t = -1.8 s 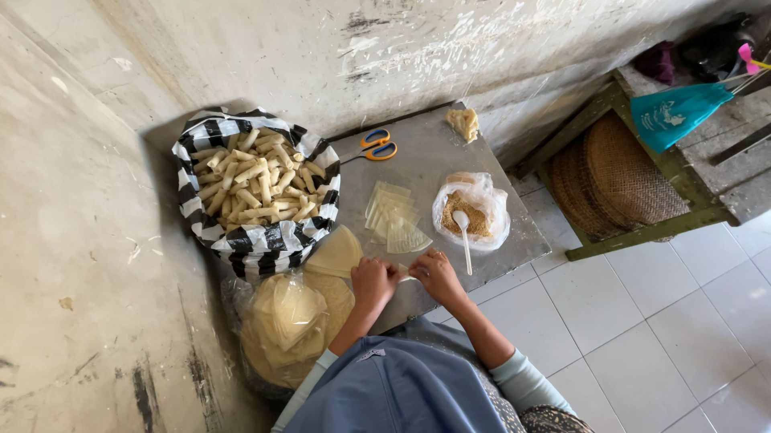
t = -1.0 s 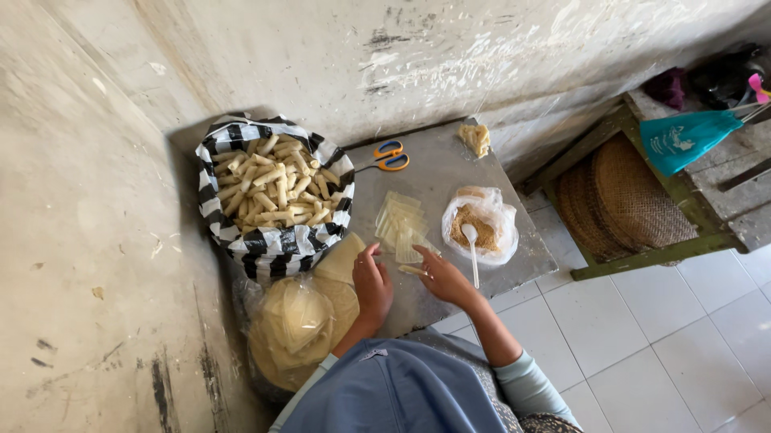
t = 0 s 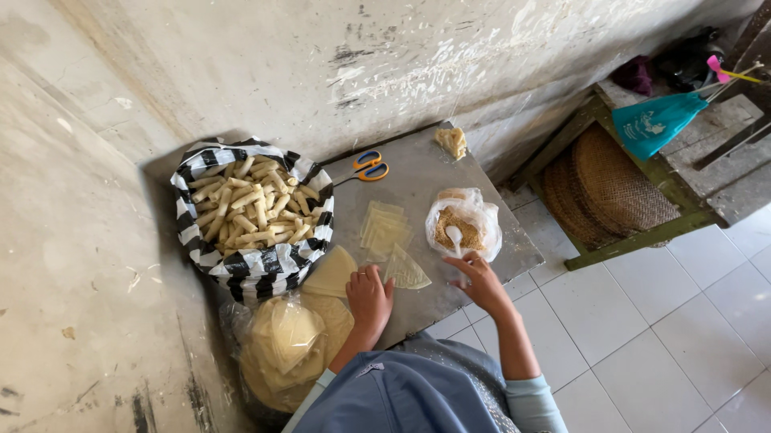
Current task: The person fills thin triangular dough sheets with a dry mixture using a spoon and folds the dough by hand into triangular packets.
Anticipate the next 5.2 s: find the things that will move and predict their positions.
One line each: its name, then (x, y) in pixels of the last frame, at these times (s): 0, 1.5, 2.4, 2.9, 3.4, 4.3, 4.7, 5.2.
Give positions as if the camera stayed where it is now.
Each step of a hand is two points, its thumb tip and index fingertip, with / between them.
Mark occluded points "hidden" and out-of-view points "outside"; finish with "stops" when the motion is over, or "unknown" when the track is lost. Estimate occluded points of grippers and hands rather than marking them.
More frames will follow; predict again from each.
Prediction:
white plastic spoon: (458, 245) (473, 244) (419, 281) (458, 239) (449, 249) stops
thin triangular dough sheet: (406, 271) (399, 271) (399, 270) (403, 269) (401, 268) (387, 270) stops
right hand: (450, 285)/(445, 259) (486, 246)/(476, 242) (429, 290)/(424, 280) (457, 254)/(453, 243) (423, 277)/(423, 266) (400, 286)/(397, 277) (395, 278)/(395, 274) (400, 284)/(392, 274)

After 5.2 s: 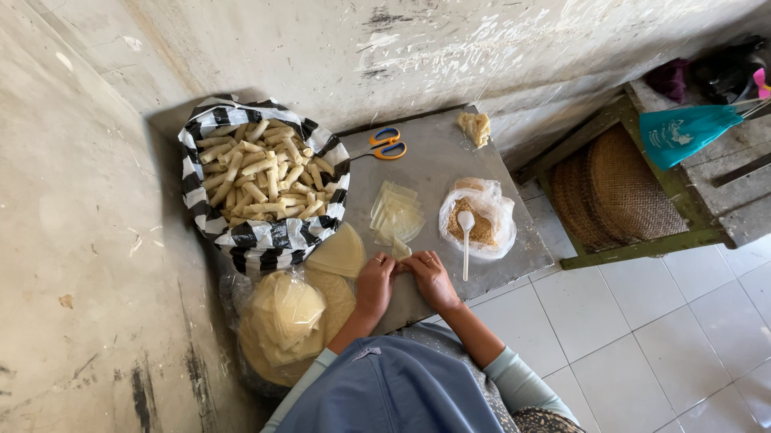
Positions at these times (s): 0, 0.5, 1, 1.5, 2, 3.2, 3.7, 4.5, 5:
white plastic spoon: (466, 242) (466, 242) (466, 242) (466, 242) (466, 242) (466, 242) (488, 236) (492, 236) (453, 241)
thin triangular dough sheet: hidden hidden hidden hidden hidden (390, 244) (410, 262) (416, 266) (404, 252)
left hand: (395, 269)/(395, 265) (398, 265)/(392, 262) (399, 265)/(392, 264) (391, 258)/(385, 249) (388, 260)/(379, 246) (412, 272)/(399, 246) (397, 262)/(386, 247) (402, 275)/(397, 257) (387, 257)/(381, 242)
right hand: (412, 271)/(405, 260) (407, 262)/(409, 258) (409, 266)/(407, 260) (418, 285)/(410, 268) (411, 258)/(400, 227) (465, 271)/(459, 257) (500, 241)/(489, 239) (517, 244)/(499, 242) (491, 250)/(472, 249)

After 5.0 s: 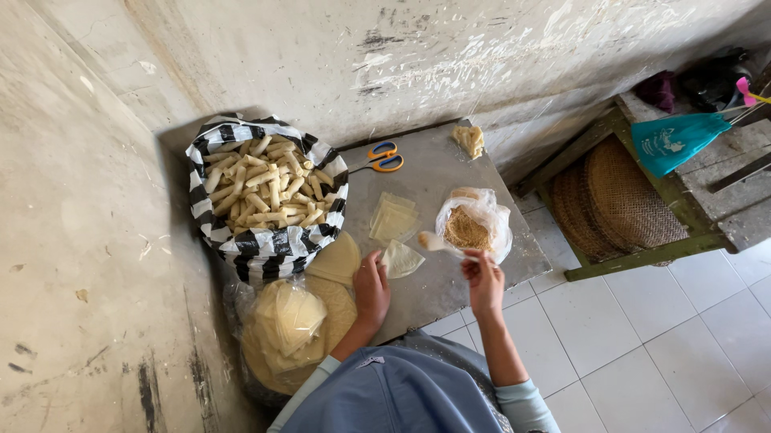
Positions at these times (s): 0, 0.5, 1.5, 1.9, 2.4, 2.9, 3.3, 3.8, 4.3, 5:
white plastic spoon: (448, 248) (417, 266) (418, 267) (418, 265) (437, 252) (474, 249) stops
left hand: (384, 266)/(379, 251) (381, 269)/(376, 250) (379, 270)/(376, 250) (380, 270)/(377, 251) (384, 269)/(377, 252) (390, 282)/(393, 263) (390, 275)/(393, 267) stops
right hand: (485, 255)/(468, 255) (440, 277)/(430, 269) (437, 281)/(426, 269) (435, 281)/(426, 267) (460, 268)/(451, 259) (478, 268)/(479, 249) (414, 264)/(422, 254) (406, 263)/(406, 250) (399, 270)/(404, 260) (403, 276)/(406, 270)

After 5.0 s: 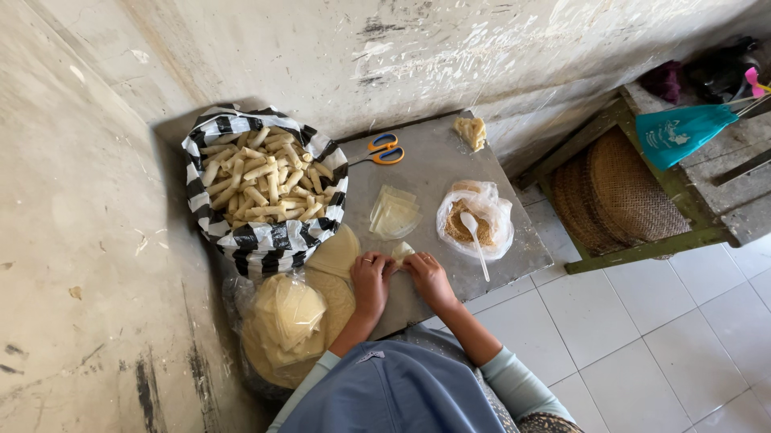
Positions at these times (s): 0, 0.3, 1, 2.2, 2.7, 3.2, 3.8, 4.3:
right hand: (404, 268)/(407, 263) (405, 265)/(406, 257) (406, 265)/(406, 261) (409, 267)/(412, 264) (408, 271)/(411, 267) (410, 268)/(412, 265) (422, 280)/(405, 266) (417, 269)/(402, 241)

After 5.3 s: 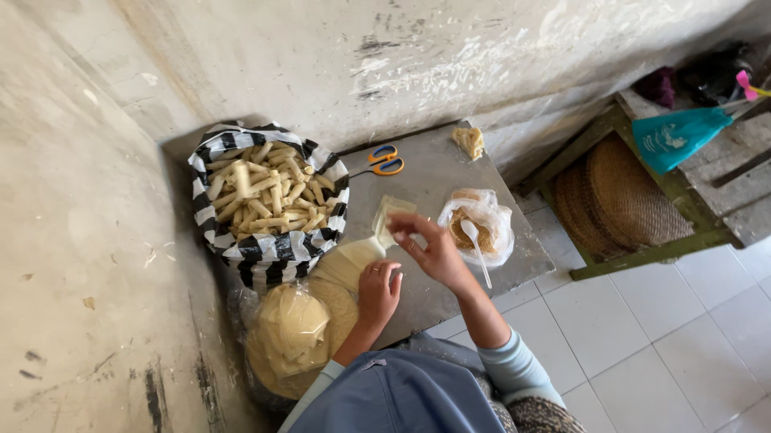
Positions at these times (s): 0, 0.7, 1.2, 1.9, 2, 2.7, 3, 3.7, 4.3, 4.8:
white plastic spoon: (477, 249) (477, 249) (477, 249) (477, 249) (477, 249) (477, 249) (473, 238) (475, 237) (495, 234) (483, 238)
thin triangular dough sheet: hidden (402, 228) (396, 228) (408, 263) stops
left hand: (400, 275)/(397, 265) (388, 268)/(376, 255) (392, 271)/(374, 247) (388, 266)/(385, 257) (396, 265)/(387, 257) (417, 282)/(410, 282) (417, 279)/(409, 281) (397, 266)/(387, 267) (399, 266)/(389, 263) (396, 277)/(386, 257)
right hand: (399, 238)/(395, 218) (405, 259)/(400, 242) (398, 245)/(399, 241) (429, 266)/(430, 255) (432, 268)/(431, 260) (427, 283)/(423, 277) (480, 258)/(474, 251) (480, 252)/(480, 239) (507, 235)/(505, 239) (500, 240)/(495, 243)

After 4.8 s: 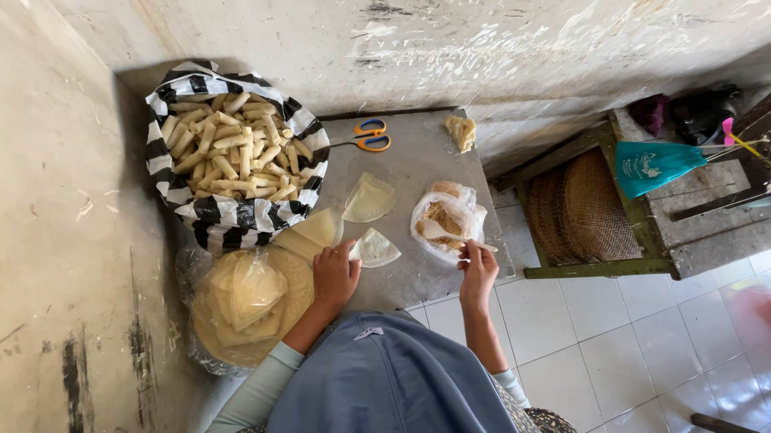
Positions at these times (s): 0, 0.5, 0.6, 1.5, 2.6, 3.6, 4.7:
white plastic spoon: (455, 237) (396, 249) (395, 251) (391, 262) (402, 265) (452, 236) (452, 236)
right hand: (472, 243)/(466, 244) (414, 252)/(412, 252) (409, 255)/(410, 252) (404, 268)/(405, 264) (419, 274)/(419, 269) (423, 266)/(433, 264) (382, 268)/(372, 256)

